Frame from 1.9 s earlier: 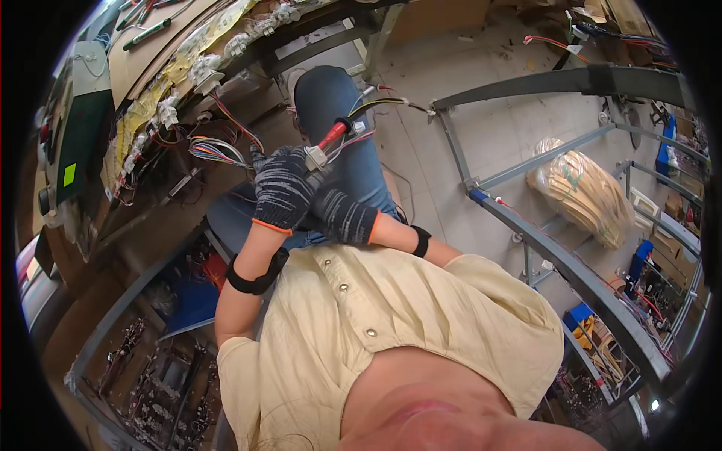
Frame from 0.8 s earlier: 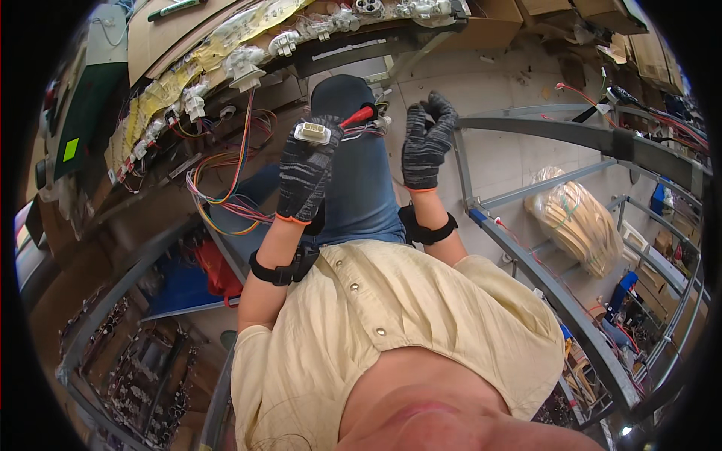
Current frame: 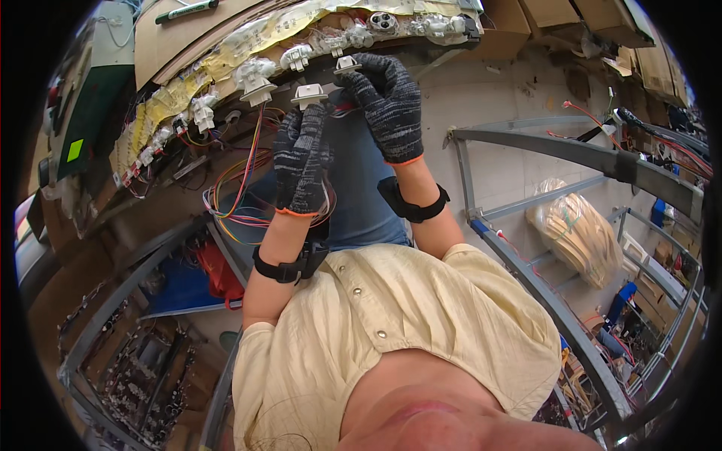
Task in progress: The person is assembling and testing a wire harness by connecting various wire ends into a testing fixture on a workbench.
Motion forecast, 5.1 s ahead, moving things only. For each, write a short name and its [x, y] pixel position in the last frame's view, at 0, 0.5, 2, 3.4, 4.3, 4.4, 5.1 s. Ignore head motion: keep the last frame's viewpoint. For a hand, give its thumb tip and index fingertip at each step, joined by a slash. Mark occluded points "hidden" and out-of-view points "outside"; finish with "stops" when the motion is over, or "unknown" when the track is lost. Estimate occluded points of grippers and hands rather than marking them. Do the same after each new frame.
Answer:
multicolored wire harness with white connectors: [282, 169] [270, 167] [352, 201] [352, 126] [355, 119] [355, 118] [346, 105]
left hand: [314, 120]/[316, 105] [309, 95]/[316, 86] [475, 174]/[479, 165] [399, 168]/[406, 149] [412, 176]/[423, 167] [413, 175]/[424, 167] [415, 164]/[424, 150]
right hand: [351, 80]/[356, 63] [379, 84]/[378, 83] [355, 242]/[350, 232] [478, 47]/[470, 54] [440, 54]/[436, 60] [440, 53]/[436, 58] [432, 51]/[429, 61]

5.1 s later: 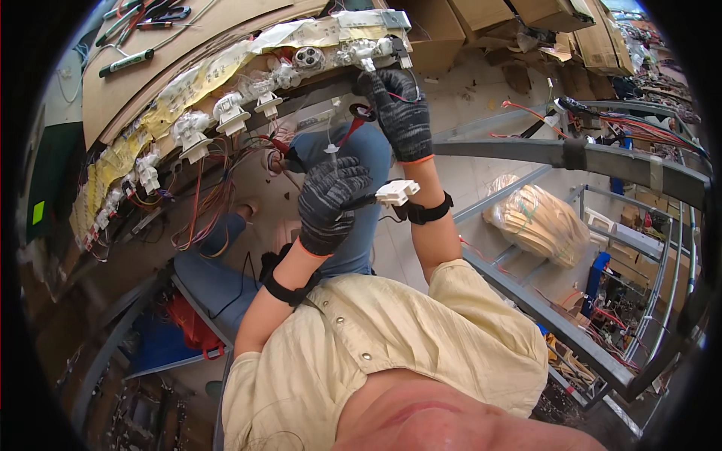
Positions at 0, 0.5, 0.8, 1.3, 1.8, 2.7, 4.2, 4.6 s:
multicolored wire harness with white connectors: [282, 149] [282, 144] [282, 145] [273, 152] [264, 161] [248, 163] [228, 200] [218, 201]
left hand: [358, 196]/[365, 181] [345, 167]/[346, 147] [330, 166]/[326, 148] [311, 168]/[304, 151] [311, 173]/[307, 156] [334, 166]/[334, 140] [155, 205]/[153, 205] [136, 197]/[136, 197]
right hand: [361, 80]/[359, 91] [353, 82]/[343, 81] [352, 75]/[342, 78] [349, 69]/[343, 71] [319, 110]/[318, 109] [330, 82]/[334, 55] [338, 43]/[345, 27] [329, 49]/[330, 26]

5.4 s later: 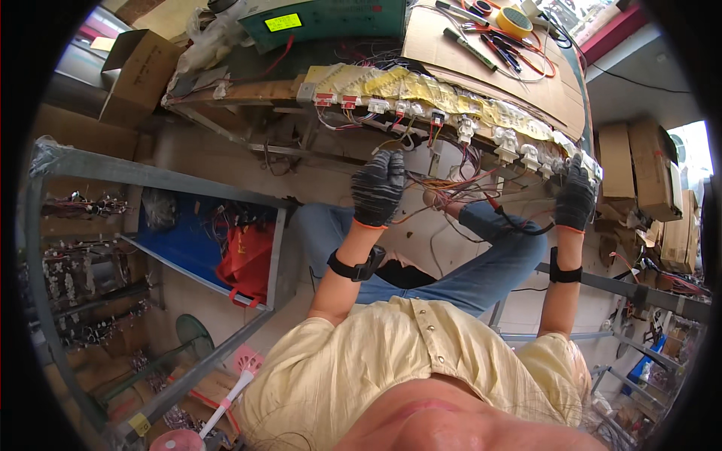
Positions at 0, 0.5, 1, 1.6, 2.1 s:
left hand: [396, 156]/[391, 158] [348, 119]/[354, 111] [353, 116]/[361, 115] stops
right hand: [578, 173]/[581, 152] [466, 202]/[468, 191] [362, 125]/[366, 118] [360, 130]/[364, 123] [375, 125]/[374, 122]

